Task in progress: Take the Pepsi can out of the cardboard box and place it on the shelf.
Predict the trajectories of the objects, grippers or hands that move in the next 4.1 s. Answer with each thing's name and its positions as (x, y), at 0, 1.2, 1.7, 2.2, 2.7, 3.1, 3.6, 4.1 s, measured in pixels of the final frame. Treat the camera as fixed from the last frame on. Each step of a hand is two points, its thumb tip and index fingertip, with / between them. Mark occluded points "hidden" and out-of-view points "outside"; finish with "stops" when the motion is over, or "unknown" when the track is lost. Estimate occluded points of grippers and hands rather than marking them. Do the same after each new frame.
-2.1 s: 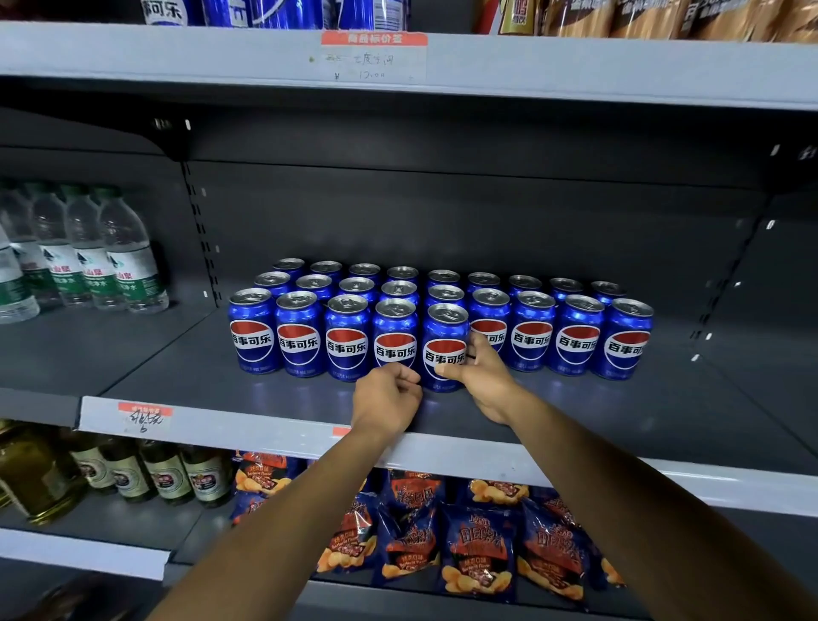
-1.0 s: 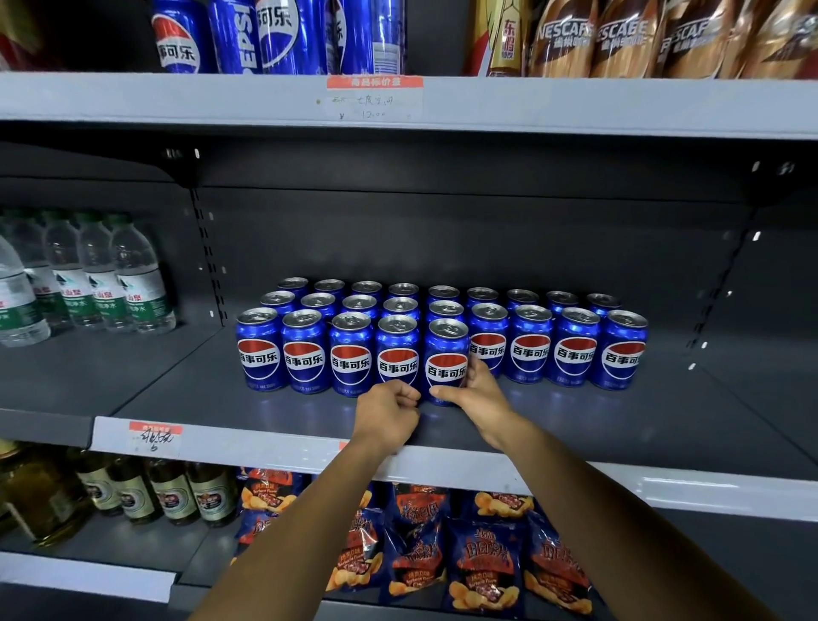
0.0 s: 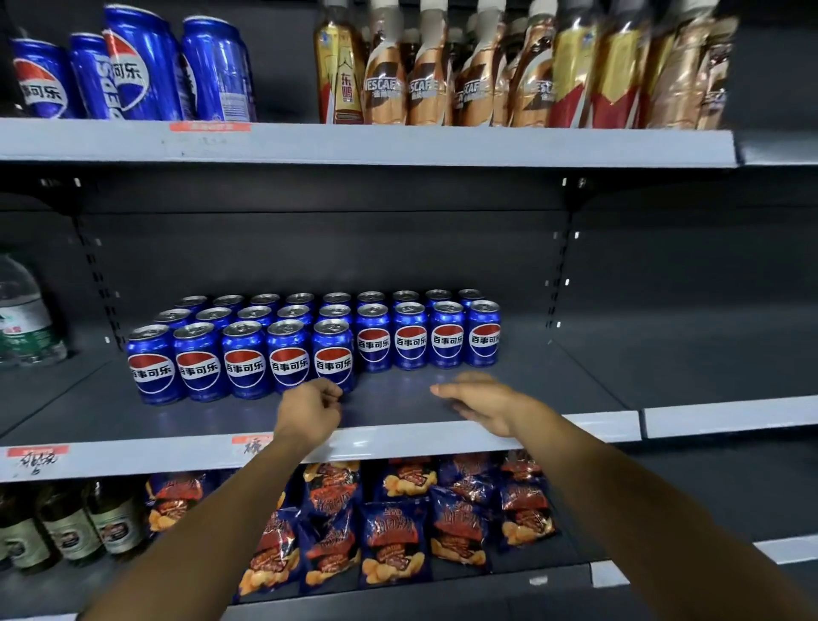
left hand: (329, 407)/(339, 399) outside/(477, 610) outside outside outside outside outside outside
right hand: (430, 390)/(445, 379) outside outside outside outside outside outside outside

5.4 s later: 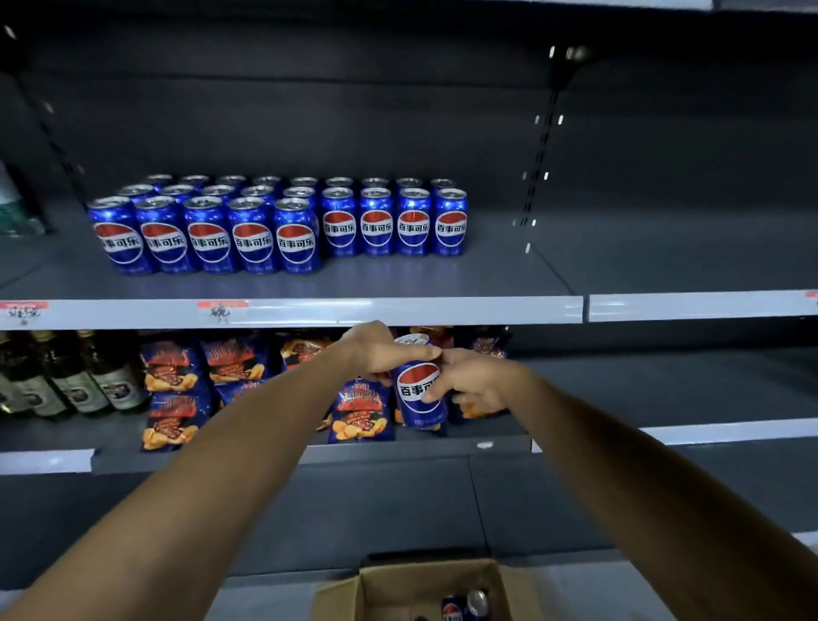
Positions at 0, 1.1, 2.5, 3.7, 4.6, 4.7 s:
blue Pepsi can: (419, 382) (342, 237) (334, 233) stops
left hand: (436, 347)/(396, 366) (306, 236)/(306, 252) (310, 266)/(311, 272) (318, 268)/(318, 271) (327, 259)/(324, 263) (363, 280)/(361, 285)
right hand: (424, 403)/(412, 372) (335, 258)/(345, 232) (331, 257)/(343, 230) (330, 266)/(345, 236) (398, 270)/(396, 267) (422, 286)/(409, 288)

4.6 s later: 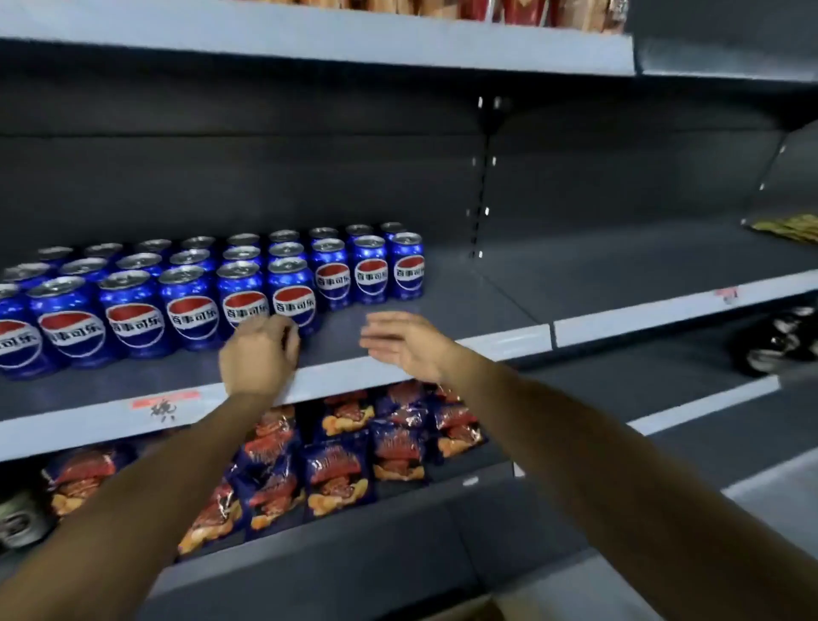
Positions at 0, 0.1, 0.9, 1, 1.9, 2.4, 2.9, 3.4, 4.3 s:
blue Pepsi can: hidden hidden hidden hidden outside outside outside outside (453, 516)
left hand: (290, 328)/(286, 332) (337, 346)/(333, 351) outside outside outside outside outside outside (471, 489)/(428, 480)
right hand: (372, 330)/(367, 325) (401, 343)/(387, 347) outside outside outside outside outside outside (462, 553)/(436, 505)

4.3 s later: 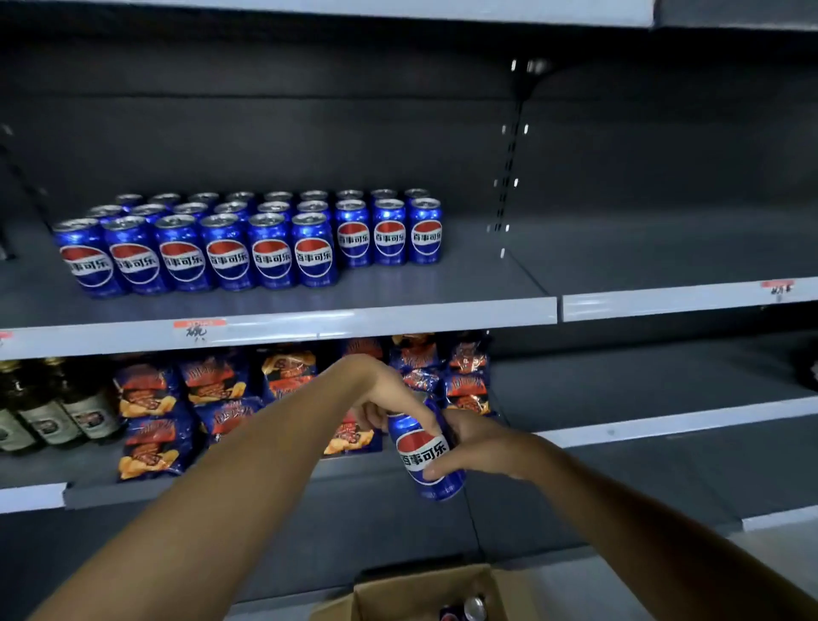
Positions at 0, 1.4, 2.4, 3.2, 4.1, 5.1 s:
blue Pepsi can: (426, 451) (356, 251) (355, 250) stops
left hand: (442, 428)/(411, 420) (351, 268)/(348, 265) (338, 301)/(327, 296) (339, 298)/(324, 299) (339, 298)/(324, 300) (361, 285)/(359, 286)
right hand: (425, 479)/(412, 440) (340, 275)/(356, 244) (342, 272)/(359, 245) (343, 269)/(364, 241) (345, 275)/(365, 242) (429, 282)/(424, 281)

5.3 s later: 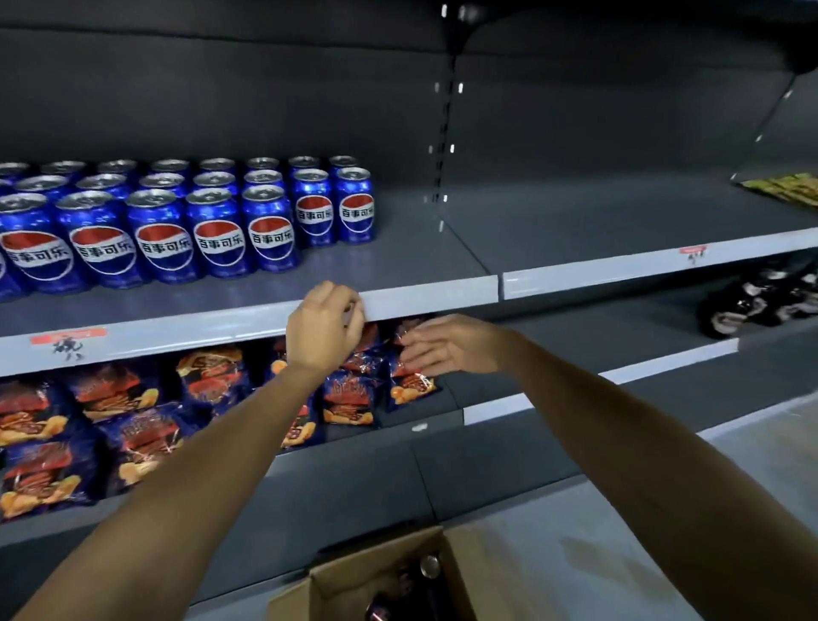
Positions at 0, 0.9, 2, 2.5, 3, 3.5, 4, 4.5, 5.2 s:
blue Pepsi can: hidden outside outside outside outside outside (364, 606) (366, 477) (340, 288)
left hand: (355, 303)/(352, 306) (377, 603)/(375, 595) outside unknown
right hand: (412, 336)/(402, 346) (446, 589)/(447, 592) outside (430, 620)/outside (427, 616)/(426, 617) (422, 620)/outside (408, 582)/(400, 534) (387, 491)/(358, 462) (363, 332)/(342, 318)

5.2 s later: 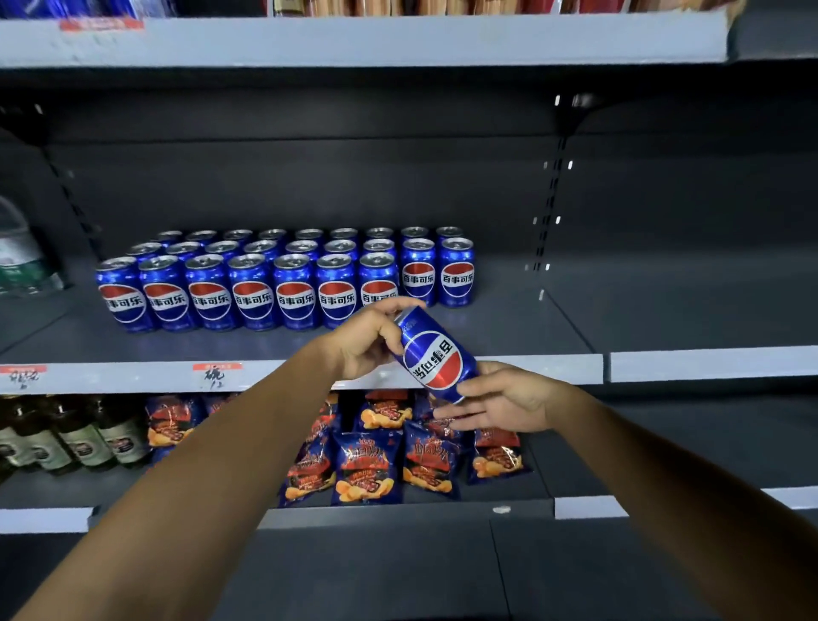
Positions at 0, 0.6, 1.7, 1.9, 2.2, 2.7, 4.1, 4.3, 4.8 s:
blue Pepsi can: (435, 356) (423, 310) (426, 295) (431, 301) (431, 304) (427, 298) (423, 292) stops
left hand: (400, 353)/(428, 312) (394, 305)/(421, 264) (444, 307)/(434, 284) (444, 317)/(433, 291) (421, 328)/(414, 312) (407, 333)/(405, 315) (413, 342)/(403, 303) stops
right hand: (451, 398)/(432, 380) (424, 332)/(418, 323) (435, 329)/(428, 281) (424, 338)/(431, 294) (416, 337)/(435, 296) (412, 330)/(429, 293) (412, 317)/(440, 280) (411, 318)/(432, 287) (420, 321)/(448, 291)

